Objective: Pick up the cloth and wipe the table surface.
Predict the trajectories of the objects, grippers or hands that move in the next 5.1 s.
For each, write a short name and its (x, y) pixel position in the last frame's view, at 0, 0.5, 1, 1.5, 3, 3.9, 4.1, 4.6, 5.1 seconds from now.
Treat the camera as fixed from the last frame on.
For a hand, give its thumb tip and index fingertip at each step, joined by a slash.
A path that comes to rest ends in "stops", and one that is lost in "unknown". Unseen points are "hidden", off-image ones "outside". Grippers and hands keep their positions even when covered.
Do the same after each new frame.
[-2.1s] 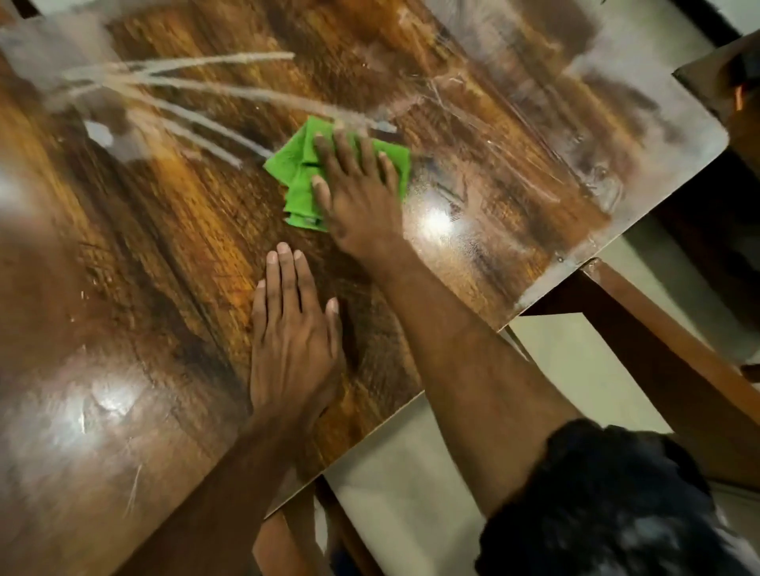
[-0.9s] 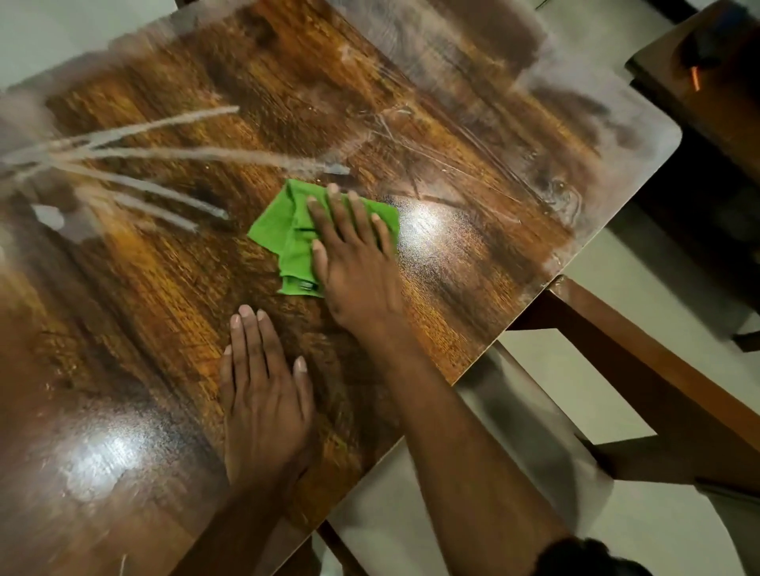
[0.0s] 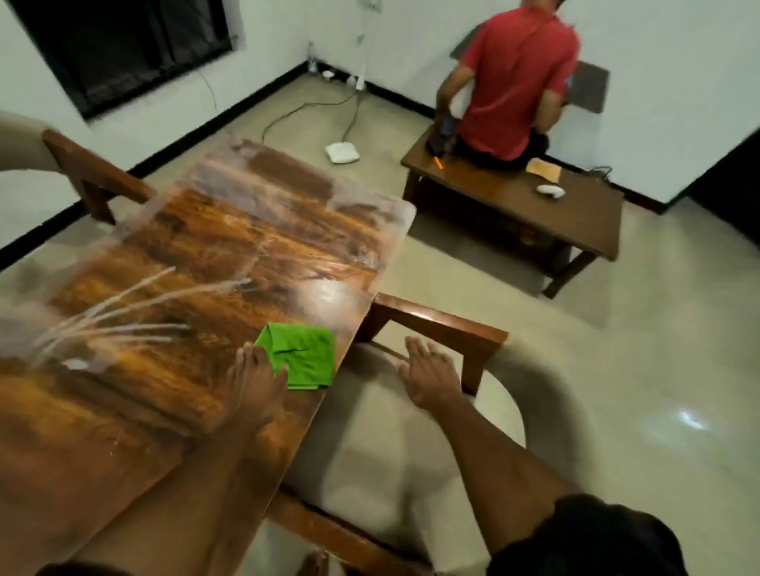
left hand: (283, 370)/(256, 352) (509, 369)/(514, 317) (652, 485)/(676, 427) outside (733, 369)/(714, 329) (619, 255)/(596, 230) (610, 230)/(586, 207) (543, 196)/(518, 181) (487, 203)/(459, 196)
right hand: (402, 355)/(410, 335) (658, 433)/(688, 397) outside outside outside (672, 255)/(665, 234) (654, 226)/(649, 205) (580, 182)/(570, 164) (507, 187)/(489, 172)

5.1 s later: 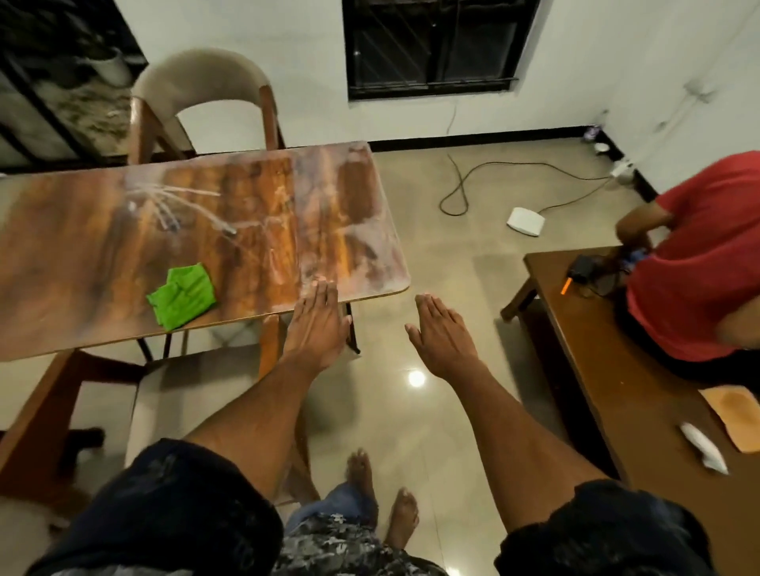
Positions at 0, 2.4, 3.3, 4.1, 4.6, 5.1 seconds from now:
green cloth: (182, 297) (287, 290) (273, 305) (304, 297) (331, 263) (328, 281)
left hand: (346, 311)/(328, 279) (230, 275)/(218, 262) (211, 269)/(198, 259) (257, 248)/(245, 236) (268, 253)/(255, 241) (265, 253)/(252, 241)
right hand: (411, 322)/(422, 295) (266, 279)/(275, 260) (252, 297)/(249, 273) (286, 287)/(286, 264) (314, 256)/(321, 237) (314, 279)/(316, 259)

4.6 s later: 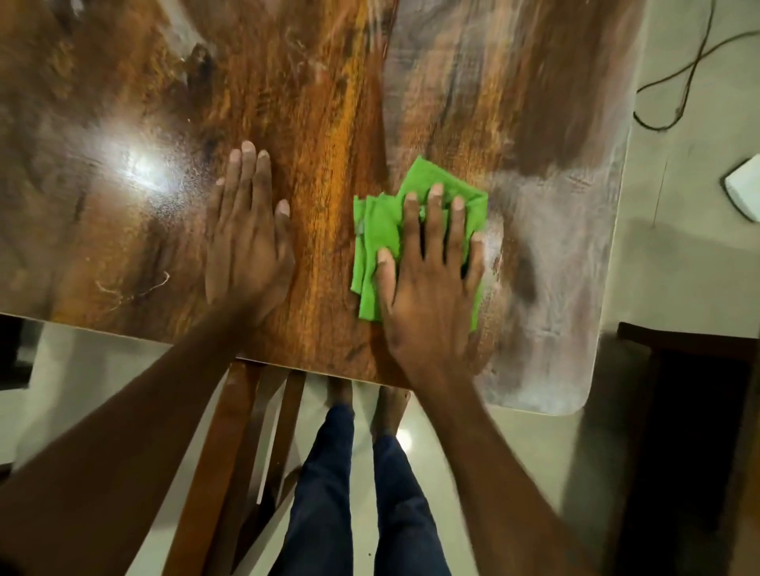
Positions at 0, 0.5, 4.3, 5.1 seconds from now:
green cloth: (420, 245) (388, 296) (441, 307) (526, 332)
left hand: (275, 198)/(250, 146) (266, 198)/(241, 144) (307, 236)/(270, 172) unknown
right hand: (390, 248)/(426, 195) (369, 311)/(391, 253) (420, 315)/(447, 259) (517, 337)/(551, 288)

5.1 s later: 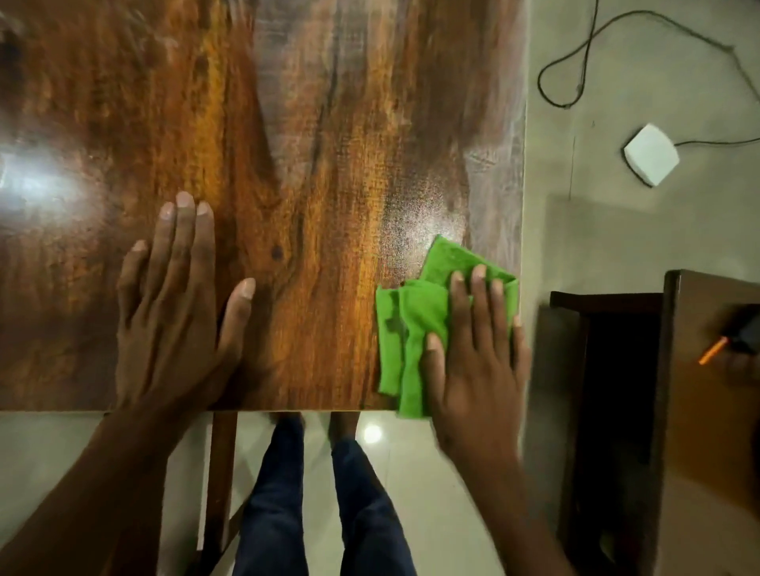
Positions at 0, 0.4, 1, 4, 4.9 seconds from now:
green cloth: (446, 328) (354, 160) (422, 339) (307, 11) (196, 194)
right hand: (438, 334)/(466, 277) (324, 151)/(356, 96) (414, 350)/(438, 289) (308, 18)/outside (196, 209)/(116, 192)

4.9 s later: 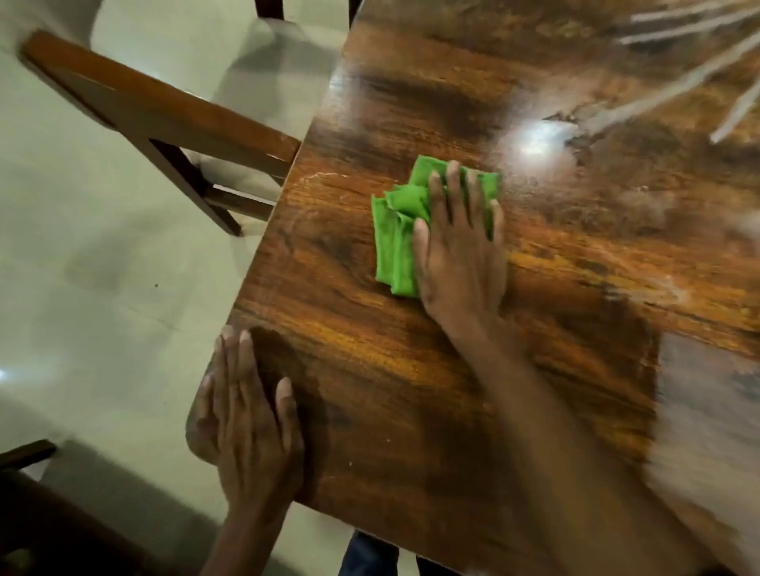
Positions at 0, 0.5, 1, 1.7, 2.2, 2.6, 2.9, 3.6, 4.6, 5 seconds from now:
green cloth: (435, 226) (271, 338) (634, 343) (678, 355) outside outside outside outside (654, 298) outside
left hand: (277, 380)/(238, 336) (246, 387)/(195, 348) (569, 335)/(547, 269) (604, 376)/(592, 312) (612, 380)/(600, 315) (613, 382)/(602, 315) (611, 380)/(598, 313) (610, 378)/(595, 311) (610, 371)/(574, 299) (599, 365)/(557, 297)
right hand: (421, 222)/(443, 175) (250, 358)/(247, 302) (636, 349)/(669, 299) (677, 356)/(717, 308) outside outside outside outside (662, 306)/(629, 253) outside/(725, 276)

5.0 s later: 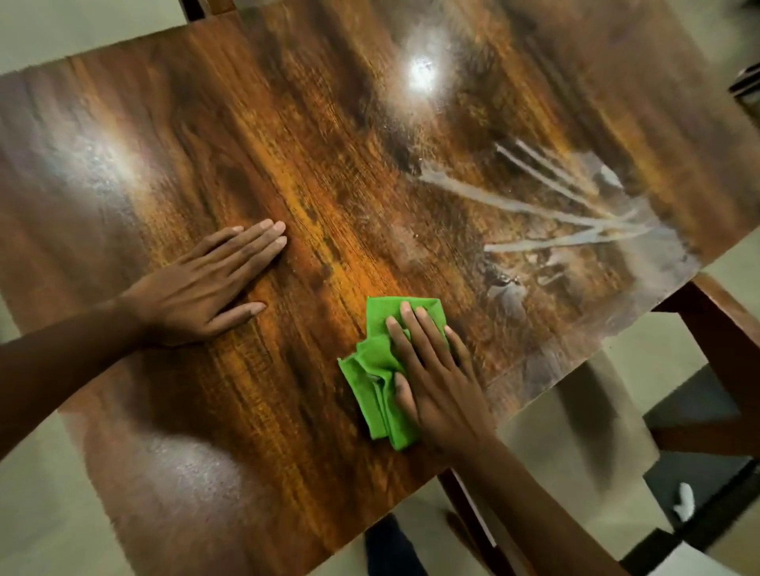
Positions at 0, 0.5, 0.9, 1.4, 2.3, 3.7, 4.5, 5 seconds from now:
green cloth: (398, 369) (430, 322) (442, 293) (460, 273) (158, 413) (546, 304) (552, 241) (539, 206)
left hand: (263, 299)/(277, 234) (389, 342)/(348, 299) (390, 335)/(356, 296) (390, 335)/(354, 295) (151, 518)/(93, 497) (487, 291)/(453, 255) (490, 292)/(457, 254) (492, 293)/(459, 254)
right hand: (394, 370)/(395, 317) (434, 331)/(432, 281) (442, 297)/(439, 247) (466, 280)/(461, 234) (164, 424)/(138, 369) (547, 307)/(544, 261) (558, 247)/(552, 206) (548, 207)/(541, 167)

